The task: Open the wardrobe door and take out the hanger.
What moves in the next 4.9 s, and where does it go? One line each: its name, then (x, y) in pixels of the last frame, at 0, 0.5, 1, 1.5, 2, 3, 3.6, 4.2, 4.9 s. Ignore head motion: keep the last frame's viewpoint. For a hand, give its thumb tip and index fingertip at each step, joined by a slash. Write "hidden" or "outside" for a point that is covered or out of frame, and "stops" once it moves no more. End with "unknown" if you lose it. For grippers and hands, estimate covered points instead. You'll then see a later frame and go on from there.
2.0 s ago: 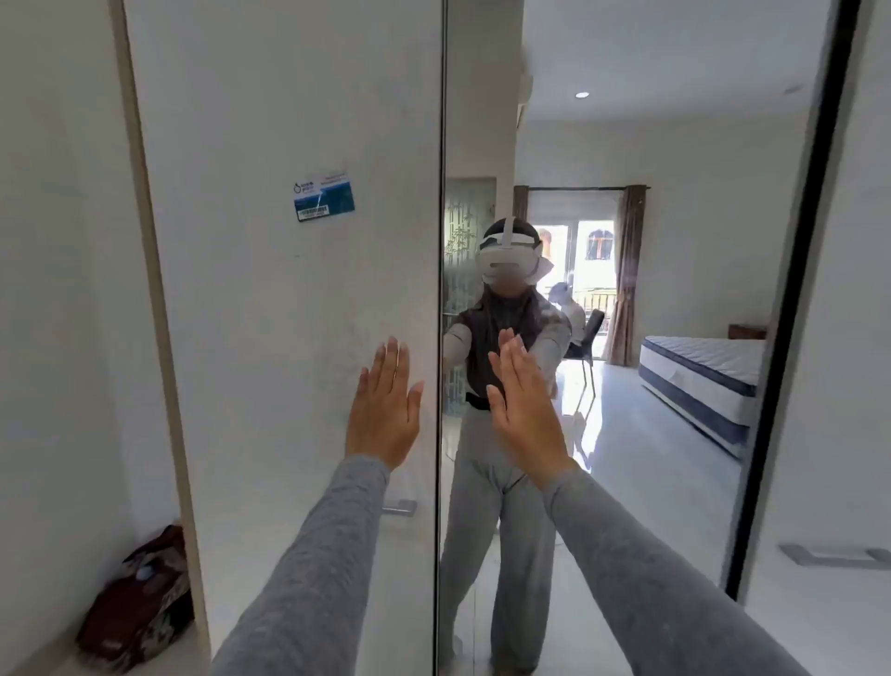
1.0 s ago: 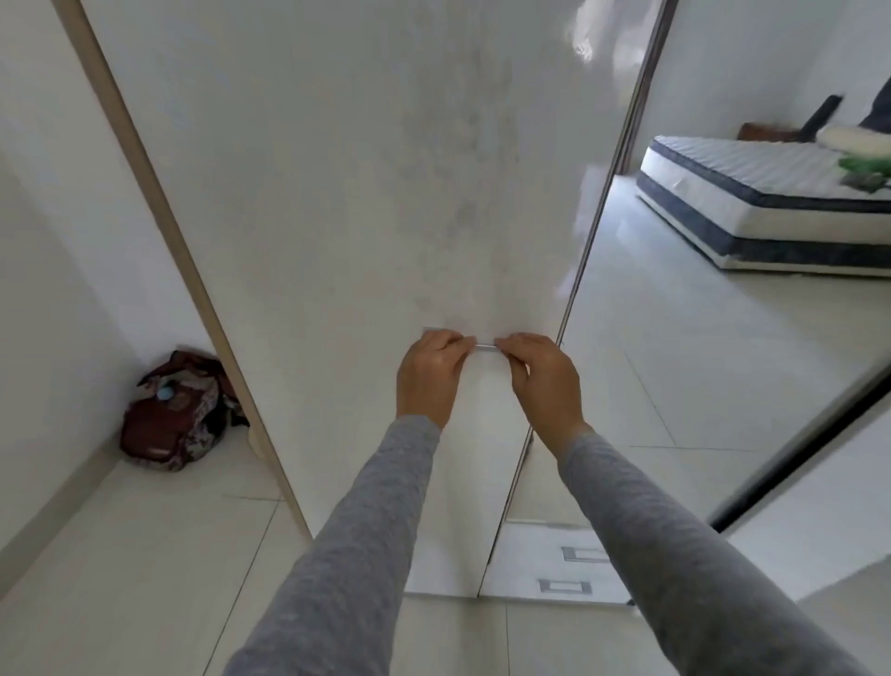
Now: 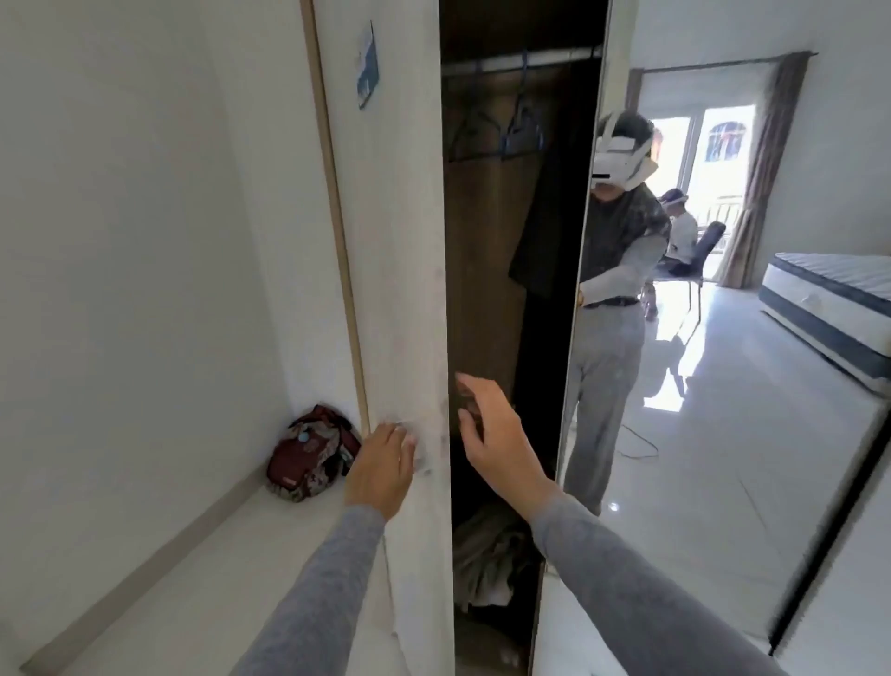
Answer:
white wardrobe door: (397, 328) (300, 280) (234, 217) (209, 212) (199, 223) (199, 259) stops
mirrored wardrobe door: (724, 314) (724, 314) (724, 314) (724, 314) (724, 314) (724, 314) (775, 234) (760, 246) (801, 280)
left hand: (412, 431)/(409, 424) (248, 233)/(217, 162) (96, 220)/(86, 159) (65, 213)/(47, 156) (69, 211)/(42, 155) (391, 277)/(382, 243) (579, 264)/(575, 234) (584, 281)/(584, 252) (639, 380)/(646, 303)
right hand: (458, 411)/(450, 381) (266, 311)/(264, 269) (149, 272)/(148, 214) (137, 234)/(124, 188) (126, 235)/(127, 191) (445, 251)/(440, 215) (567, 220)/(573, 191) (573, 222)/(585, 194) (676, 260)/(691, 215)

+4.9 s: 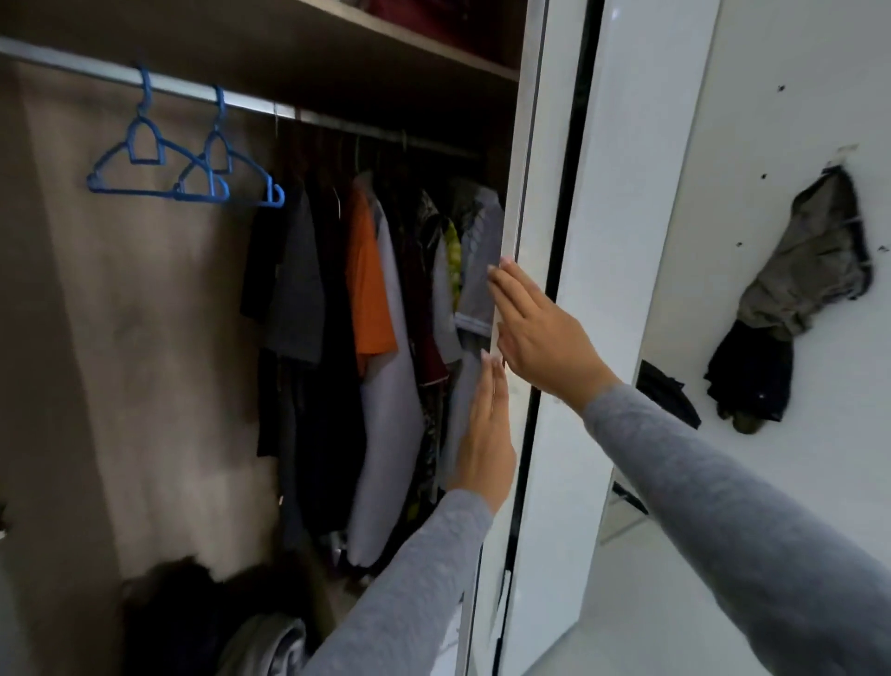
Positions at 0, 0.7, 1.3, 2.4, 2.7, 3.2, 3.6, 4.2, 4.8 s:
mirrored wardrobe door: (518, 321) (613, 320) (659, 313) (662, 314) (654, 309) (554, 323) stops
left hand: (483, 422)/(488, 357) (679, 425)/(681, 369) (700, 366)/(709, 331) (675, 345)/(683, 314) (669, 334)/(688, 298) (555, 308)/(553, 277) (353, 279)/(341, 272) (239, 230)/(248, 230) (243, 206)/(245, 198)
right hand: (509, 320)/(508, 286) (691, 320)/(697, 302) (777, 363)/(759, 316) (735, 356)/(739, 314) (736, 357)/(738, 319) (615, 314)/(612, 277) (449, 278)/(448, 252) (270, 160)/(267, 148) (260, 187)/(261, 186)

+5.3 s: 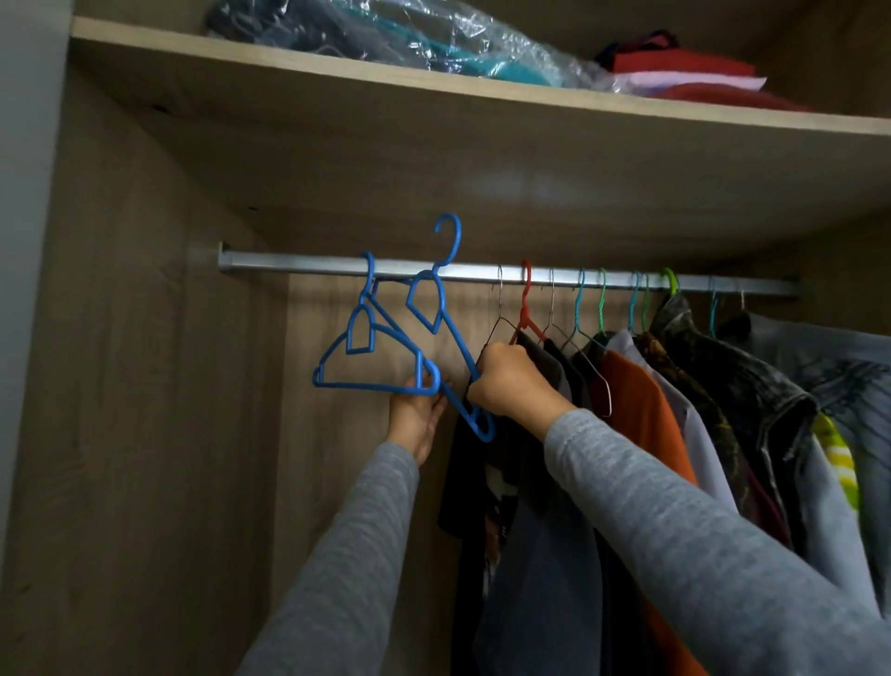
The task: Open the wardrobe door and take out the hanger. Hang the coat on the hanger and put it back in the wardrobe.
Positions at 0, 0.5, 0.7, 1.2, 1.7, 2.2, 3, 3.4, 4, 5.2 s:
blue plastic hanger: (432, 332) (460, 383) (472, 411) (574, 575) outside hidden hidden hidden hidden hidden
left hand: (437, 379)/(443, 370) (456, 441)/(461, 430) (469, 477)/(481, 474) outside unknown
right hand: (464, 386)/(473, 380) (487, 488)/(495, 474) (503, 552)/(511, 529) outside unknown

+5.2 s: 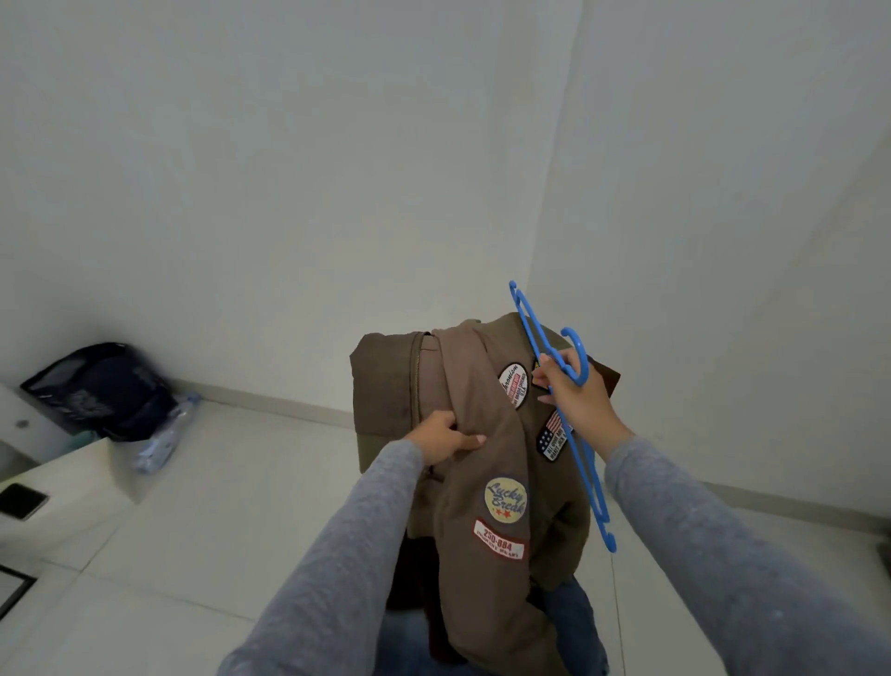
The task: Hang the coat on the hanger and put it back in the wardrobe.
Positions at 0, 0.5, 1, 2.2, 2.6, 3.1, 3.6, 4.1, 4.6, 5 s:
blue plastic hanger: (561, 397) (544, 402) (574, 415) (629, 456) (684, 489) (500, 664) (469, 474) (858, 365) (889, 503) (728, 503)
brown jacket with patches: (480, 467) (476, 470) (482, 479) (498, 515) outside hidden hidden outside outside outside
left hand: (487, 437)/(470, 428) (460, 388)/(455, 391) (449, 399)/(425, 388) (455, 331)/(454, 327) (513, 284)/(540, 323) unknown
right hand: (542, 354)/(537, 360) (514, 382)/(515, 380) (564, 363)/(572, 382) (632, 405)/(624, 400) (614, 415)/(628, 364) (355, 620)/(341, 512) (371, 350)/(381, 418) (834, 195)/(829, 261) (886, 337)/(885, 372) (783, 398)/(767, 413)

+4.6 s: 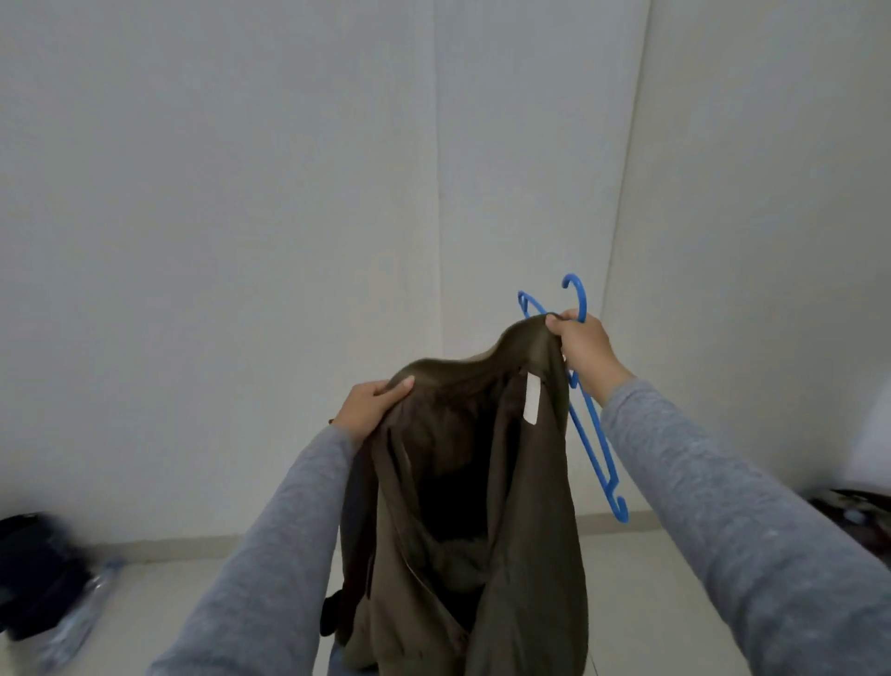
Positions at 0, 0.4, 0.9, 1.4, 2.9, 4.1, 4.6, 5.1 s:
blue plastic hanger: (574, 376) (526, 395) (481, 463) (465, 449) (454, 478) (434, 419) (427, 434) (462, 401)
brown jacket with patches: (471, 509) (429, 512) (415, 550) (435, 550) (422, 571) (413, 544) (432, 553) (456, 533)
left hand: (415, 385)/(412, 405) (396, 324)/(391, 350) (379, 332)/(371, 357) (422, 366)/(402, 384) (376, 408)/(399, 398) (335, 390)/(346, 381) (394, 421)/(389, 420) (414, 384)/(425, 382)
right hand: (551, 318)/(553, 329) (530, 347)/(526, 354) (477, 417)/(482, 431) (475, 397)/(475, 411) (466, 472)/(441, 426) (449, 432)/(449, 441) (448, 431)/(456, 446) (489, 404)/(490, 418)

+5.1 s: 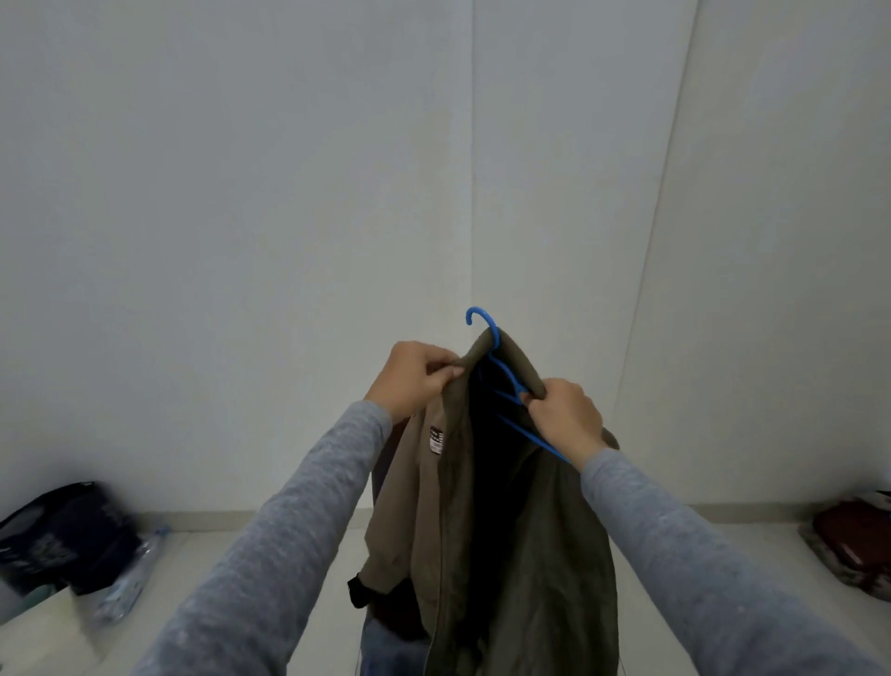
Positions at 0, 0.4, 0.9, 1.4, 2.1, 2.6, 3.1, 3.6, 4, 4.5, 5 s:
blue plastic hanger: (501, 387) (496, 401) (481, 403) (466, 404) (456, 333) (453, 356) (466, 378) (489, 373) (488, 382) (496, 397) (510, 412)
brown jacket with patches: (494, 516) (478, 509) (469, 509) (456, 509) (460, 456) (435, 469) (457, 491) (457, 495) (463, 495) (473, 506) (507, 528)
left hand: (454, 370)/(465, 368) (437, 371)/(431, 357) (431, 371)/(444, 366) (415, 376)/(423, 366) (397, 302)/(404, 285) (389, 332)/(398, 328) (410, 350)/(424, 338) (435, 342)/(439, 340) (434, 349)/(432, 354) (472, 386)/(454, 389) (392, 353)/(401, 352)
right hand: (527, 392)/(528, 406) (508, 395)/(525, 414) (504, 403)/(524, 415) (519, 420)/(527, 430) (551, 270)/(558, 297) (570, 357)/(576, 366) (546, 378)/(553, 373) (489, 316)/(487, 312) (456, 280)/(461, 292) (475, 285)/(485, 301) (507, 329)/(506, 347)

